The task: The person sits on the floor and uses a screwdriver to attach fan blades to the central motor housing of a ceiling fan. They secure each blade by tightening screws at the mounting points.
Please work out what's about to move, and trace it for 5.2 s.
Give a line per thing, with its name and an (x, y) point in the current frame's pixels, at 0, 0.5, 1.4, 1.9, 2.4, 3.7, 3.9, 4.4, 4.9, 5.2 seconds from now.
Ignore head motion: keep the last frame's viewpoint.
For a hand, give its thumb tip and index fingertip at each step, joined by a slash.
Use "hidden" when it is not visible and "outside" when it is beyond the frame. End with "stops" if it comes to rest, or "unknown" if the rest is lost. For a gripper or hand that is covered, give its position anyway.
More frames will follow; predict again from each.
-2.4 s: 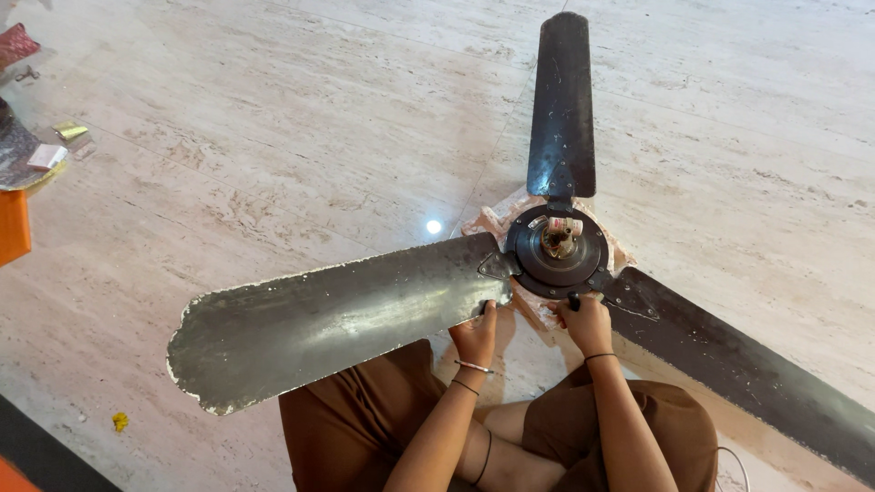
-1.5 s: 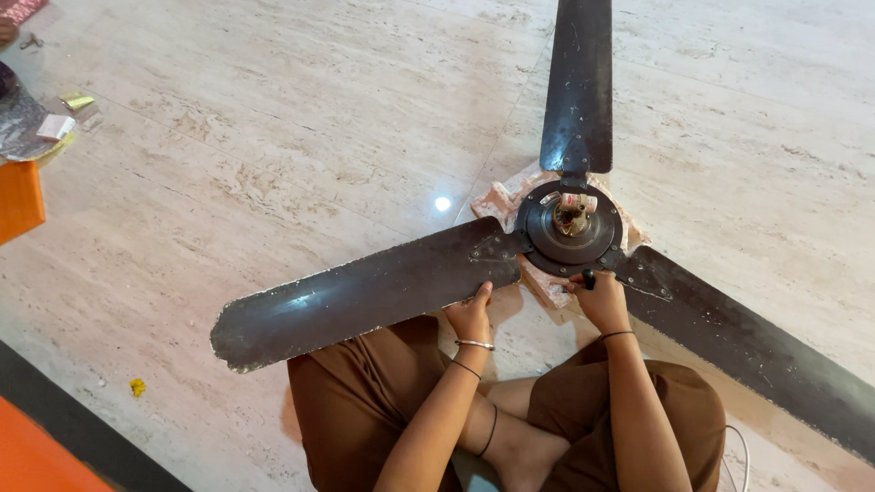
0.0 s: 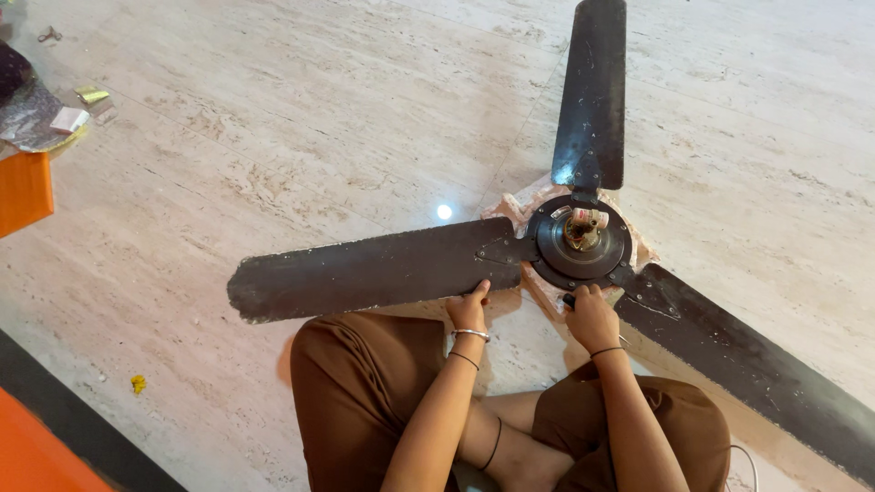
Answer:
dark fan blade with chipped edges: (376, 271) (395, 273) (401, 273) (405, 272) (401, 280) (367, 260) (353, 263) (350, 281) (362, 282) (371, 282)
black-handled screwdriver: (577, 305) (575, 305) (570, 306) (564, 309) (560, 314) (562, 310) (564, 310) (567, 310) (554, 277) (546, 274)
left hand: (486, 281)/(479, 281) (484, 281)/(476, 284) (484, 279)/(478, 278) (510, 283)/(508, 285) (523, 290)/(524, 284) (459, 265)/(450, 258) (468, 273)/(465, 274) (486, 291)/(466, 324) (477, 290)/(476, 302) (477, 292)/(476, 291)
right hand: (568, 306)/(577, 296) (574, 310)/(571, 294) (566, 308)/(565, 296) (567, 310)/(562, 303) (559, 312)/(558, 309) (562, 308)/(552, 297) (561, 307)/(553, 293) (562, 302)/(556, 290) (546, 270)/(540, 261) (546, 271)/(535, 262)

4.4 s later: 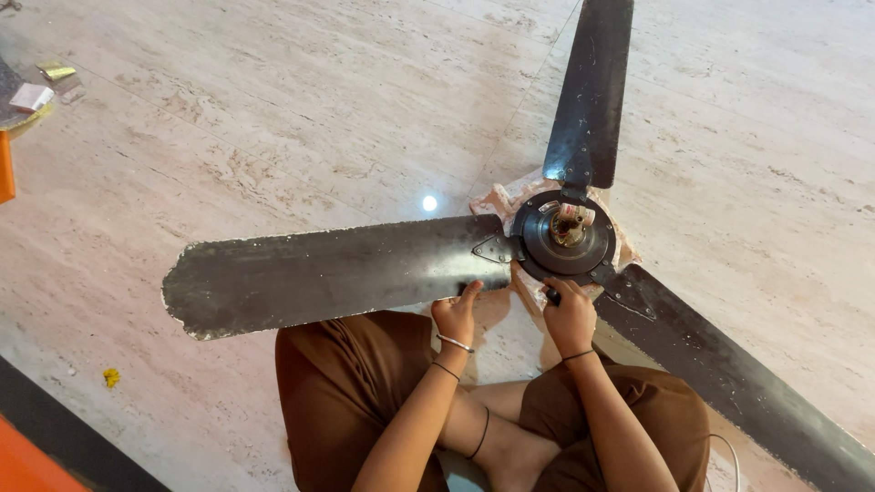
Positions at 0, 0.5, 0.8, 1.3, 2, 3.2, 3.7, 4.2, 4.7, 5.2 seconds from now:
dark fan blade with chipped edges: (339, 272) (349, 268) (359, 266) (363, 263) (365, 257) (365, 259) (367, 259) (375, 266) (390, 275) (395, 275)
black-handled screwdriver: (558, 301) (544, 268) (537, 265) (540, 262) (545, 265) (542, 268) (537, 270) (534, 274) stops
left hand: (478, 282)/(457, 315) (468, 280)/(467, 293) (468, 283)/(466, 282) (463, 283)/(461, 281) (464, 278)/(460, 276) (463, 277)/(457, 272) (463, 276)/(457, 273) (463, 280)/(456, 275) (464, 290)/(455, 282) (466, 285)/(463, 283)
right hand: (552, 293)/(547, 281) (537, 261)/(531, 252) (537, 262)/(526, 253) (540, 262)/(527, 252) (545, 262)/(530, 248) (542, 270)/(525, 251) (524, 264)/(523, 252) (519, 265)/(522, 254) stops

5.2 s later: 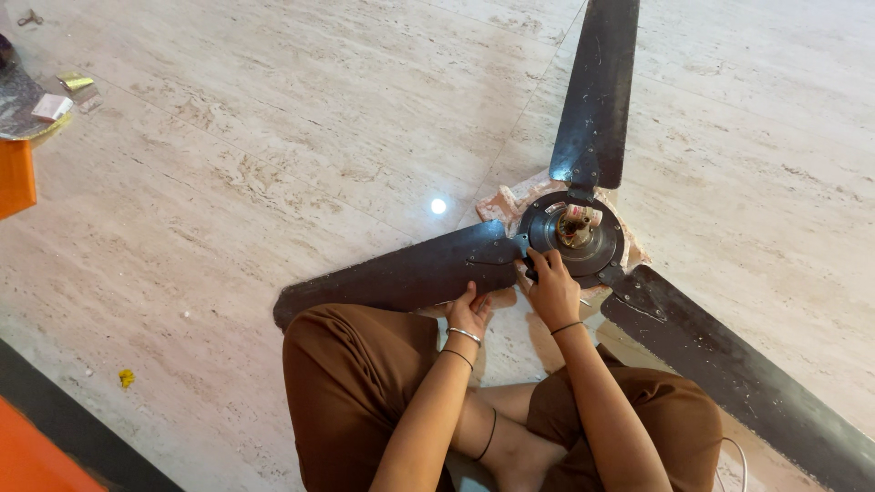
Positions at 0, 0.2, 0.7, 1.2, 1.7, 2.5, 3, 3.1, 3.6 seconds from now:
black-handled screwdriver: (539, 276) (541, 275) (674, 266) (654, 264) (654, 263) (655, 249) (699, 274) (703, 281) (556, 276)
left hand: (473, 284)/(470, 282) (486, 284)/(487, 284) (548, 313)/(523, 282) (564, 323)/(536, 289) (565, 325)/(548, 290) (559, 320)/(535, 279) (467, 344)/(472, 339) (445, 337)/(449, 332) (421, 311)/(422, 308)
right hand: (520, 270)/(528, 249) (538, 274)/(532, 244) (650, 254)/(648, 252) (653, 267)/(647, 243) (648, 262)/(647, 258) (646, 250)/(648, 248) (688, 255)/(692, 244) (693, 264)/(710, 253) (551, 272)/(584, 244)

